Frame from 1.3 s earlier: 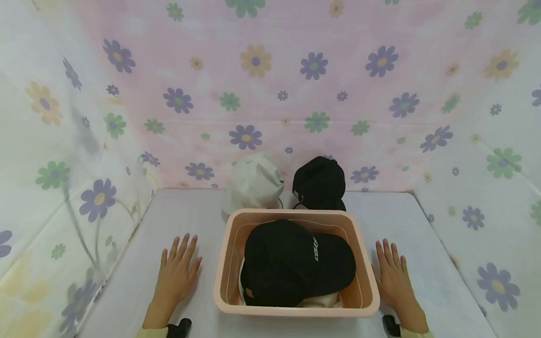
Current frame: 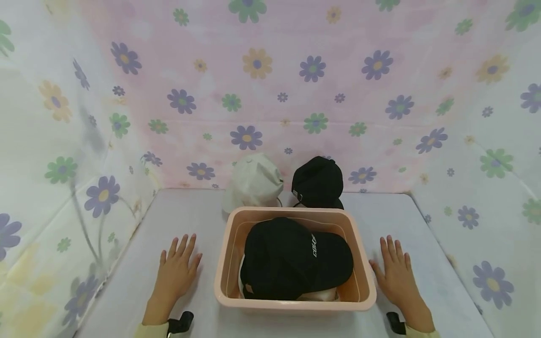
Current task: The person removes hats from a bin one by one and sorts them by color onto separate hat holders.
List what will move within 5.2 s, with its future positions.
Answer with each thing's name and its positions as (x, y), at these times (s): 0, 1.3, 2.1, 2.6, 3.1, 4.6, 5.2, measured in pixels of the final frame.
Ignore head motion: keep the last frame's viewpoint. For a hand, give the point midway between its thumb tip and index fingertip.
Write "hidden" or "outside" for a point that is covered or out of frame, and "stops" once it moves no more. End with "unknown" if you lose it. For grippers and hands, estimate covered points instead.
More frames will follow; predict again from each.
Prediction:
black cap with white lettering: (291, 259) (291, 259) (289, 266) (288, 265) (288, 262) (302, 229) (331, 170)
left hand: (193, 245) (236, 242) unknown
right hand: (370, 248) (272, 235) (250, 242) (253, 245) (257, 239) (307, 191) (346, 135)

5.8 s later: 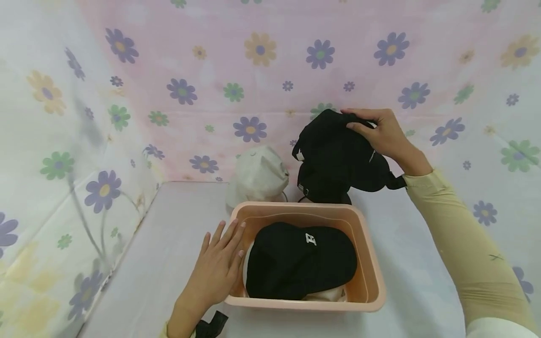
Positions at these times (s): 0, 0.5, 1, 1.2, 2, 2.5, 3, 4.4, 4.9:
black cap with white lettering: (342, 150) (327, 172) (327, 175) stops
right hand: (339, 118) (323, 144) (322, 150) (319, 152) (317, 159) (320, 158) (348, 151) (354, 183) (356, 183)

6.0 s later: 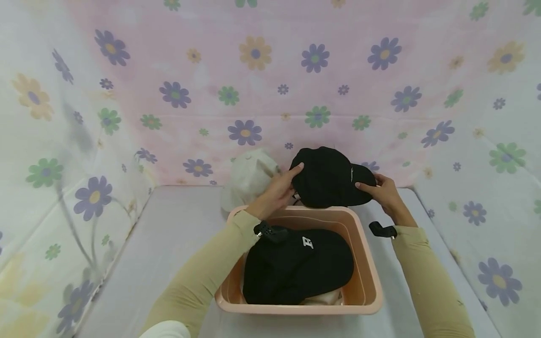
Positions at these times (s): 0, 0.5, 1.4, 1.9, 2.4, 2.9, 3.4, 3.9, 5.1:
right hand: (356, 179) (356, 182) (355, 185) (355, 185) (357, 188) (365, 186) (362, 174) (360, 180) (356, 181)

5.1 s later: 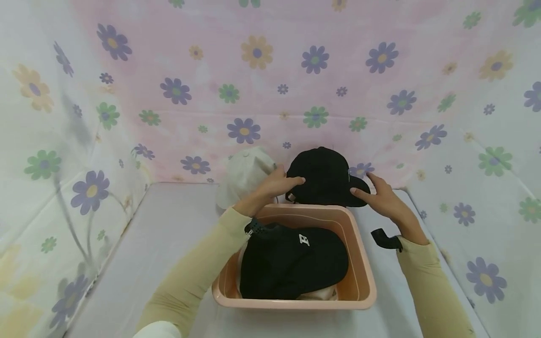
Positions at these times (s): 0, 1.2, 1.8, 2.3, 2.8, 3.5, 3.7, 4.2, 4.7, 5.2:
black cap with white letter logo: (290, 262) (290, 262) (288, 268) (288, 271) (291, 271) (292, 267) (293, 266) (295, 263) (294, 250) (310, 223)
left hand: (287, 171) (235, 236) (242, 237) stops
right hand: (353, 181) (262, 241) (251, 254) (241, 252) (247, 263) (258, 258) (262, 253) (272, 239) (288, 221) (313, 193)

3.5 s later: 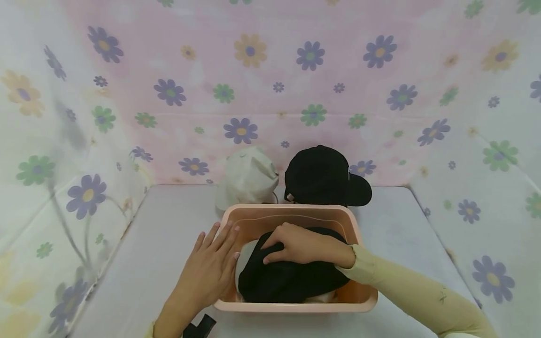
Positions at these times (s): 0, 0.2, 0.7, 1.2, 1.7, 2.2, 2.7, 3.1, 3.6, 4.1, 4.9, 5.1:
black cap with white letter logo: (291, 269) (292, 268) (293, 265) (291, 252) (307, 223) (333, 183) (338, 157) (327, 157) (323, 170) stops
right hand: (255, 260) (259, 255) (269, 241) (284, 222) (308, 193) (351, 152) (354, 125) (333, 126) (315, 141) (309, 149) (313, 153) (314, 153)

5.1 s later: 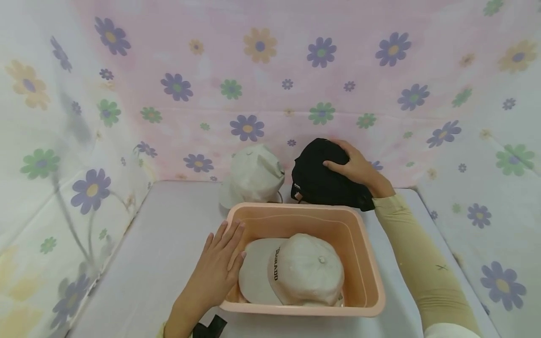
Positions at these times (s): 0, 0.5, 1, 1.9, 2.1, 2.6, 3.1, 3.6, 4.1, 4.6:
left hand: (240, 239) (241, 239) (273, 218) (293, 161) (291, 162) (294, 160) (296, 156) (301, 153) (302, 159) (307, 169)
right hand: (322, 152) (324, 151) (334, 150) (359, 175) (363, 180) (366, 187) (372, 175) (366, 180) (367, 176) (364, 187)

